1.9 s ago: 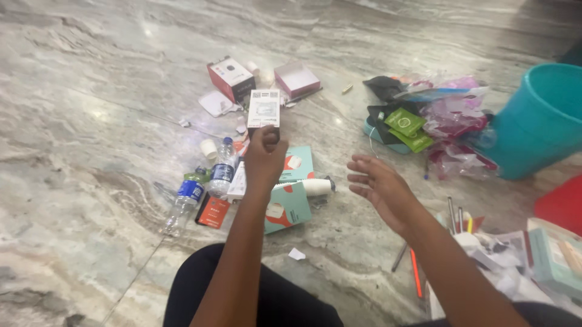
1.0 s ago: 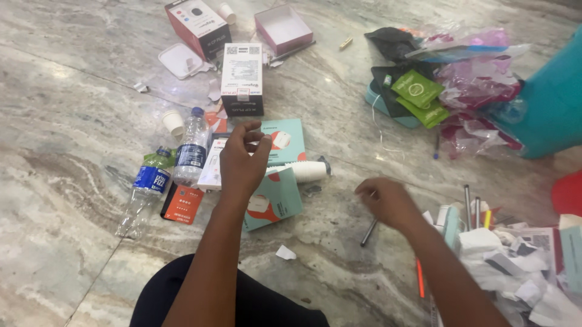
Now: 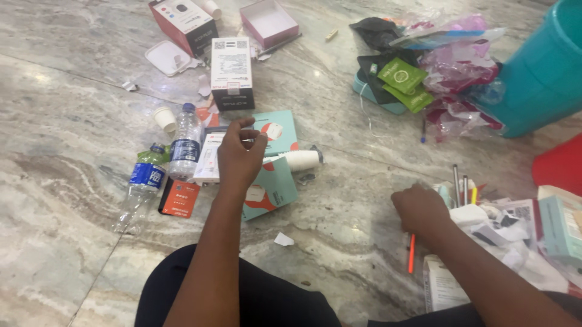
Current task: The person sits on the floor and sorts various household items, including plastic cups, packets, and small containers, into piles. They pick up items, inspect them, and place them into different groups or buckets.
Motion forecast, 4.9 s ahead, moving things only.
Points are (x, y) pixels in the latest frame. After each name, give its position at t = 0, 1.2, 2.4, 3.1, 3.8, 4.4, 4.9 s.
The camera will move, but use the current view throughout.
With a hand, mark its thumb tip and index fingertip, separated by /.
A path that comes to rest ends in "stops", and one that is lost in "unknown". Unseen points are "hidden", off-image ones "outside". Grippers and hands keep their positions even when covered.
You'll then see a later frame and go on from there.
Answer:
teal charger box: (269, 188) (269, 188) (265, 197) (284, 172) (395, 135) (548, 145) (509, 177)
orange pencil: (411, 252) (419, 249) (384, 222) stops
left hand: (264, 136)/(253, 121) (260, 143)/(252, 135) (232, 175)/(220, 184) (252, 154)/(246, 149) (349, 113)/(353, 113) (509, 111)/(495, 111) (503, 132)/(484, 136)
right hand: (406, 223)/(403, 209) (377, 214)/(398, 228) (299, 175)/(297, 172) (310, 163)/(308, 151) (440, 130)/(427, 119) outside (579, 147)/(570, 156)

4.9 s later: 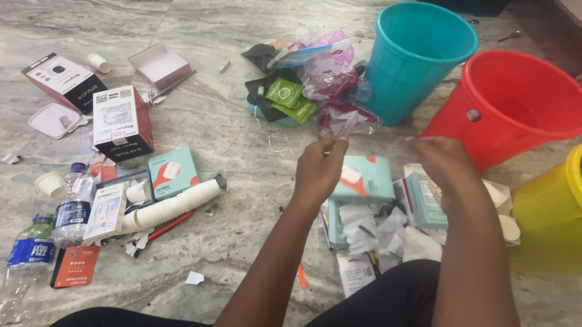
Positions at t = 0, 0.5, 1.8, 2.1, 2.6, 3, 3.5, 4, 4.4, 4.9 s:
teal charger box: (362, 178) (349, 153) (302, 155) (260, 177) (294, 204) (286, 210) stops
left hand: (343, 141)/(341, 144) (346, 171)/(339, 164) (293, 167)/(273, 151) (255, 194)/(233, 171) (290, 222)/(267, 199) (218, 218)/(205, 203) (150, 192)/(141, 185) (165, 210)/(166, 191) (177, 256)/(170, 248) (188, 271)/(181, 244)
right hand: (412, 141)/(415, 148) (363, 171)/(368, 158) (370, 152)/(375, 144) (368, 155)/(370, 145) (364, 160)/(367, 146) (335, 168)/(338, 159) (241, 191)/(238, 184) (220, 202)/(215, 195) (227, 215)/(209, 218) (232, 218)/(210, 212)

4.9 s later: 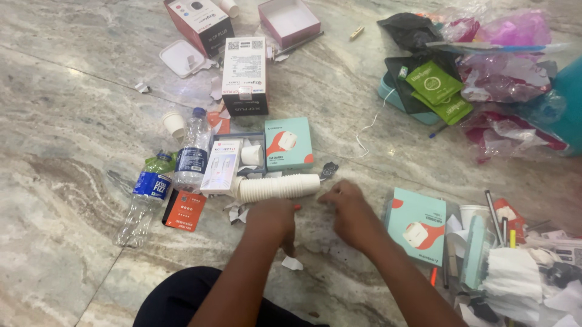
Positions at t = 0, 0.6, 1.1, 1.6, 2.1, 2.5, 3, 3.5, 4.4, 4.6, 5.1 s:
white paper scrap: (292, 263) (296, 267) (314, 225) (329, 190) (330, 185) (380, 201) (515, 224) hidden hidden hidden hidden
dark grey crumpled scrap: (328, 170) (328, 173) (331, 187) (334, 201) (333, 187) (382, 200) (508, 222) hidden hidden hidden hidden
left hand: (290, 257)/(283, 225) (296, 232)/(296, 228) (307, 214)/(303, 213) (321, 182)/(323, 192) (303, 172)/(319, 154) (335, 187)/(369, 164) (471, 191)/(500, 174) (461, 196)/(480, 181) (409, 159)/(413, 144) (425, 165)/(426, 145) (333, 185)/(341, 147)
right hand: (344, 215)/(321, 201) (317, 220)/(322, 177) (329, 217)/(326, 207) (335, 184)/(326, 181) (378, 168)/(333, 164) (448, 191)/(390, 175) outside/(519, 192) outside/(502, 196) (570, 210)/(481, 180) outside/(493, 169) (495, 160)/(401, 139)

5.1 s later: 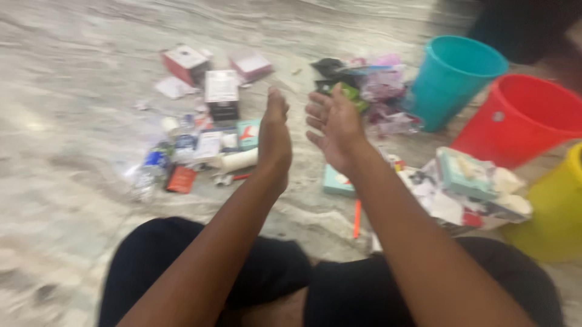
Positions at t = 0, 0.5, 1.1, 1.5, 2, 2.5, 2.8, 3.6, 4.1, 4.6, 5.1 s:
long stack of white paper cups: (240, 161) (240, 161) (240, 161) (240, 161) (255, 160) (261, 169) (269, 176) (269, 177) (264, 171) stops
short stack of white paper cups: hidden hidden hidden hidden hidden hidden hidden (294, 179) (305, 157) (292, 147) (319, 145)
left hand: (272, 91)/(281, 98) (258, 96)/(264, 99) (211, 118)/(220, 114) (233, 127)/(233, 125) (271, 153)/(266, 137) (272, 168)/(271, 153) (279, 178)/(280, 155) (279, 180)/(280, 157) (282, 172)/(283, 150) (264, 142)/(285, 134) (285, 141)/(309, 128)
right hand: (342, 83)/(311, 93) (329, 99)/(301, 112) (314, 140)/(298, 147) (306, 143)/(293, 151) (295, 167)/(296, 163) (291, 169)/(294, 159) (287, 183)/(287, 160) (287, 185)/(288, 166) (298, 161)/(304, 148) (303, 136)/(295, 131) (344, 129)/(321, 130)

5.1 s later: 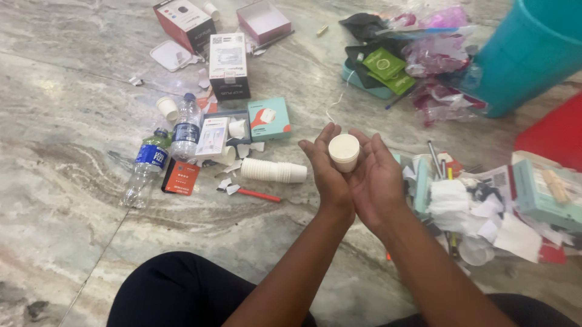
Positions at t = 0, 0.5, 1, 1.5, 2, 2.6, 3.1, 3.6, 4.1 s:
short stack of white paper cups: (344, 152) (399, 146) (461, 140) (483, 155) (432, 229) stops
left hand: (299, 144)/(332, 123) (347, 133)/(376, 113) (418, 114)/(448, 105) (457, 126)/(472, 125) (439, 155)/(436, 170) (418, 155)/(416, 162) (348, 143)/(348, 147) (269, 130)/(271, 128) (259, 129)/(255, 120)
right hand: (381, 134)/(348, 129) (453, 134)/(403, 124) (511, 117)/(461, 112) (528, 124)/(469, 141) (478, 144)/(464, 178) (448, 137)/(423, 163) (391, 136)/(358, 158) (363, 134)/(335, 153) (335, 133)/(315, 146)

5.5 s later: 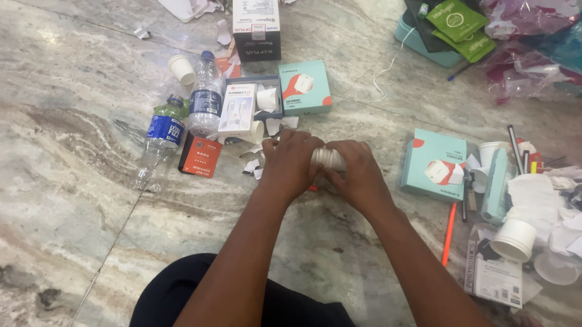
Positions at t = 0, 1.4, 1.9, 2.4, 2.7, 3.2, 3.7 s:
long stack of white paper cups: (314, 158) (306, 153) (307, 148) (300, 151) stops
short stack of white paper cups: (338, 161) (348, 161) (350, 142) (347, 139) (381, 146) (528, 146) (569, 178)
left hand: (317, 167)/(321, 148) (309, 165)/(311, 145) (316, 148)/(316, 123) (325, 122)/(337, 113) (355, 128)/(367, 118) (514, 120)/(513, 111) (578, 138)/(566, 152)
right hand: (324, 174)/(328, 148) (339, 171)/(344, 147) (343, 149)/(355, 128) (370, 126)/(348, 116) (411, 131)/(379, 122) (568, 126)/(520, 122) outside/(557, 166)

